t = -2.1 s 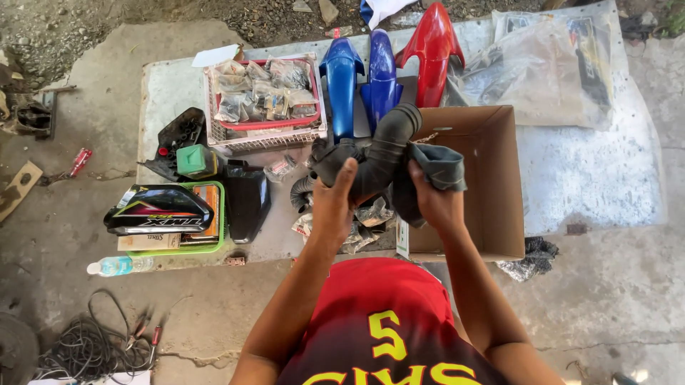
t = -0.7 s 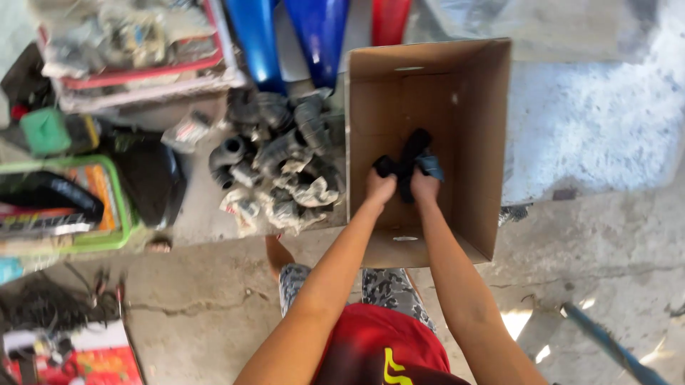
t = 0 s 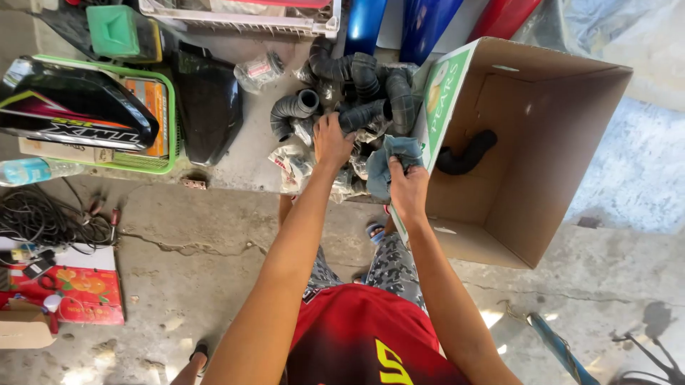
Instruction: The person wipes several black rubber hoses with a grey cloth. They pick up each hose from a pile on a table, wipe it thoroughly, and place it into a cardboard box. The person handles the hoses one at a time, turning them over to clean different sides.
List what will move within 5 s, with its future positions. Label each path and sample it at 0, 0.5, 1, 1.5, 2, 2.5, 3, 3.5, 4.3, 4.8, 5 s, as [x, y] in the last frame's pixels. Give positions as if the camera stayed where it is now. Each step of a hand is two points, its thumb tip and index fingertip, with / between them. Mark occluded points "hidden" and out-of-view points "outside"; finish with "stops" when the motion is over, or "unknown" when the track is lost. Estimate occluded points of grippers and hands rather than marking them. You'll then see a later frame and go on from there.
black rubber hose: [360, 115] [326, 164] [319, 253] [309, 298] [323, 334] outside outside outside [382, 350] [385, 276] [387, 285]
grey cloth: [392, 163] [437, 165] [373, 180] [411, 167] [449, 217] [448, 212] [469, 249] [467, 218] [470, 213] [443, 156] [441, 166]
left hand: [354, 134]/[336, 115] [334, 157]/[318, 152] [341, 192]/[334, 185] [336, 209]/[329, 193] [357, 229]/[334, 193] [385, 261]/[352, 211] [364, 215]/[383, 212] [403, 248]/[372, 184] [400, 227]/[400, 196] [400, 218]/[378, 184] [397, 213]/[381, 189]
right hand: [396, 158]/[389, 177] [442, 168]/[424, 175] [387, 204]/[366, 173] [377, 199]/[469, 141] [521, 241]/[441, 175] [404, 223]/[430, 187] [432, 269]/[441, 213] [439, 202]/[462, 192] [439, 215]/[461, 160] [449, 145]/[448, 131] [448, 149]/[423, 156]

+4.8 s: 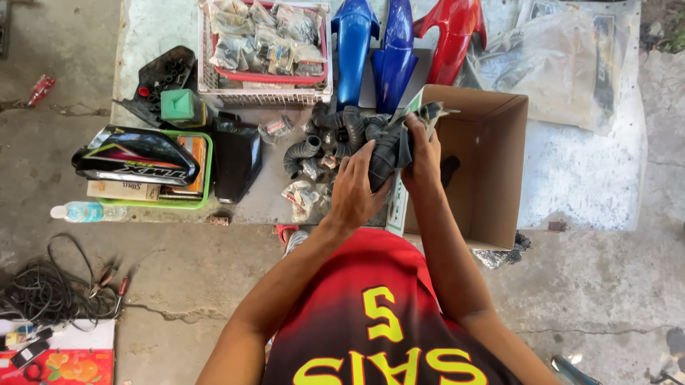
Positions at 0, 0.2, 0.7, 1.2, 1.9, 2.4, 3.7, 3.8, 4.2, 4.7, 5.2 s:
black rubber hose: [385, 153] [387, 152] [394, 151] [399, 161] [391, 160] [379, 158] [375, 151] [374, 146] [370, 135] [363, 135] [375, 145]
grey cloth: [412, 130] [411, 133] [429, 136] [437, 126] [425, 128] [415, 128] [428, 141] [431, 146] [415, 142] [373, 167] [364, 188]
left hand: [390, 172]/[373, 139] [388, 173]/[376, 139] [393, 175]/[384, 143] [402, 181]/[387, 149] [397, 182]/[376, 139] [388, 176]/[370, 154] [369, 157]/[366, 148] [362, 154]/[361, 144] [367, 149]/[361, 132] [369, 145]/[358, 138] [384, 161]/[376, 149]
right hand: [414, 117]/[413, 117] [413, 113]/[400, 135] [446, 122]/[427, 116] [421, 118]/[425, 130] [412, 122]/[417, 122] [396, 131]/[404, 121] [444, 118]/[420, 130] [444, 131]/[431, 141] [415, 137]/[411, 142] [364, 195]/[384, 166] [339, 207]/[357, 189]

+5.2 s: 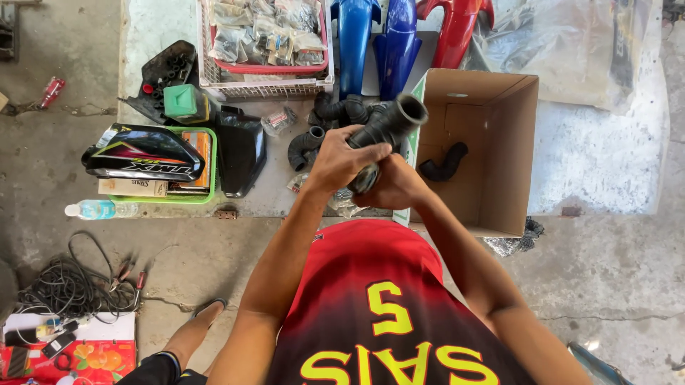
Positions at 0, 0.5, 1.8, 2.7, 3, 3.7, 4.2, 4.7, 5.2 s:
black rubber hose: [377, 133] [360, 129] [378, 143] [334, 122] [333, 126] [363, 121] [379, 133] [391, 129] [386, 121]
grey cloth: [366, 178] [365, 169] [364, 183] [373, 128] [374, 135] [396, 140] [405, 130] [403, 148] [427, 128]
left hand: [385, 149]/[378, 137] [365, 125]/[360, 138] [388, 158]/[385, 133] [342, 117]/[335, 110] [337, 114]/[335, 114] [342, 127]/[327, 96] [381, 159]/[364, 123] [374, 161]/[370, 134] [378, 155]/[369, 130]
right hand: [341, 197]/[360, 178] [354, 189]/[370, 158] [356, 208]/[352, 189] [368, 187]/[346, 143] [370, 163]/[370, 138] [398, 136]/[399, 119] [393, 122]/[412, 107] [386, 121]/[388, 121] [408, 113]/[418, 113]

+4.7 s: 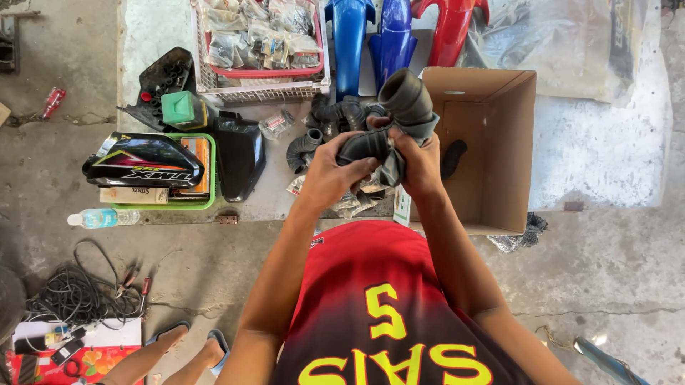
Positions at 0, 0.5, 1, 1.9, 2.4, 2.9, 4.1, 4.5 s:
black rubber hose: [387, 130] [383, 123] [375, 107] [343, 89] [368, 111] [370, 125] [371, 128] [361, 106]
grey cloth: [400, 150] [424, 129] [416, 146] [397, 144] [393, 132] [383, 130] [360, 125] [371, 121]
left hand: [372, 163]/[368, 137] [376, 157]/[366, 132] [359, 146]/[355, 130] [335, 128]/[332, 119] [365, 140]/[346, 121] [364, 163]/[361, 149] [376, 157]/[357, 147] [359, 142]/[335, 118]
right hand: [382, 123]/[384, 123] [404, 115]/[415, 114] [442, 113]/[410, 113] [425, 135]/[424, 142] [379, 152]/[378, 136] [373, 158]/[358, 128] [366, 155]/[359, 114] [373, 160]/[362, 121]

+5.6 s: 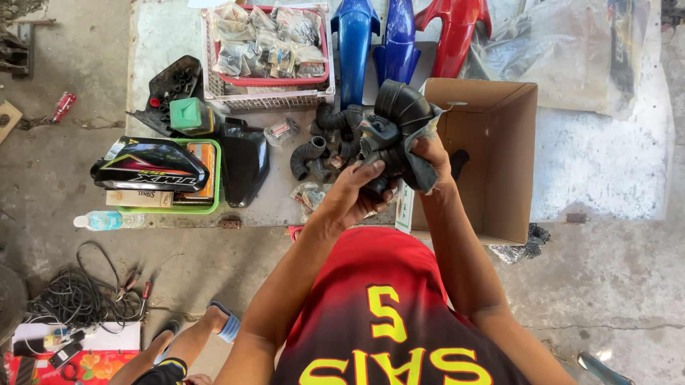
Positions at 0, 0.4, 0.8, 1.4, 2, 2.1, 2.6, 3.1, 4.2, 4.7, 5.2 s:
black rubber hose: [398, 134] [396, 143] [399, 143] [395, 148] [396, 145] [392, 143] [390, 150] [381, 142] [380, 154] [379, 151] [345, 153]
grey cloth: [413, 150] [394, 135] [414, 154] [408, 140] [413, 157] [408, 149] [410, 146] [398, 138] [423, 137] [424, 146] [408, 163]
left hand: [380, 162]/[389, 168] [385, 168]/[368, 138] [388, 174]/[386, 170] [390, 170]/[373, 146] [385, 177]/[384, 175] [386, 176]/[381, 169] [389, 188]/[383, 173] [380, 179]/[374, 160] [369, 170]/[360, 150] [380, 171]/[362, 147] [355, 163]/[344, 138]
right hand: [415, 145]/[403, 100] [385, 128]/[405, 119] [388, 139]/[401, 125] [389, 134]/[416, 119] [388, 145]/[395, 127] [384, 148]/[399, 126] [380, 149]/[400, 130] [374, 144]/[396, 114] [419, 112]/[408, 110] [422, 128]/[428, 119] [415, 140]/[422, 120]

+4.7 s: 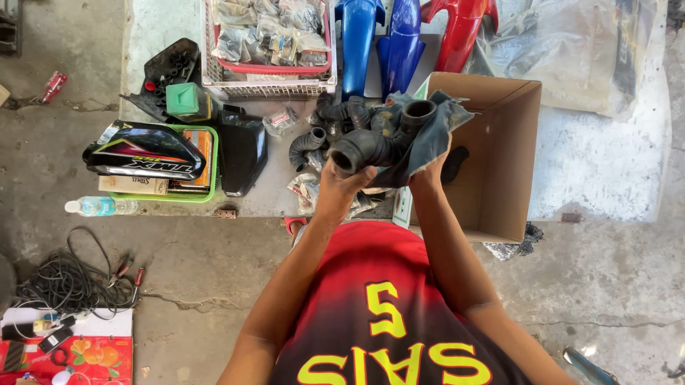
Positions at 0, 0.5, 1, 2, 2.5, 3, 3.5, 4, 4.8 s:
black rubber hose: [381, 145] [347, 148] [343, 147] [324, 141] [321, 140] [345, 137] [330, 131] [347, 132] [410, 141]
grey cloth: [426, 141] [411, 160] [387, 142] [362, 196] [399, 138] [375, 148] [350, 162] [373, 156] [452, 131]
left hand: [382, 167]/[364, 141] [358, 158]/[346, 132] [348, 148]/[341, 139] [332, 140]/[322, 136] [339, 139]/[322, 127] [352, 143]/[336, 128] [333, 133]/[324, 129] [347, 136]/[338, 129] [397, 168]/[382, 149]
right hand: [426, 123]/[431, 114] [419, 136]/[427, 115] [367, 163]/[395, 132] [350, 187]/[364, 195] [417, 130]/[410, 141] [364, 156]/[357, 157] [371, 173]/[333, 162] [382, 143]/[370, 146] [445, 127]/[430, 131]

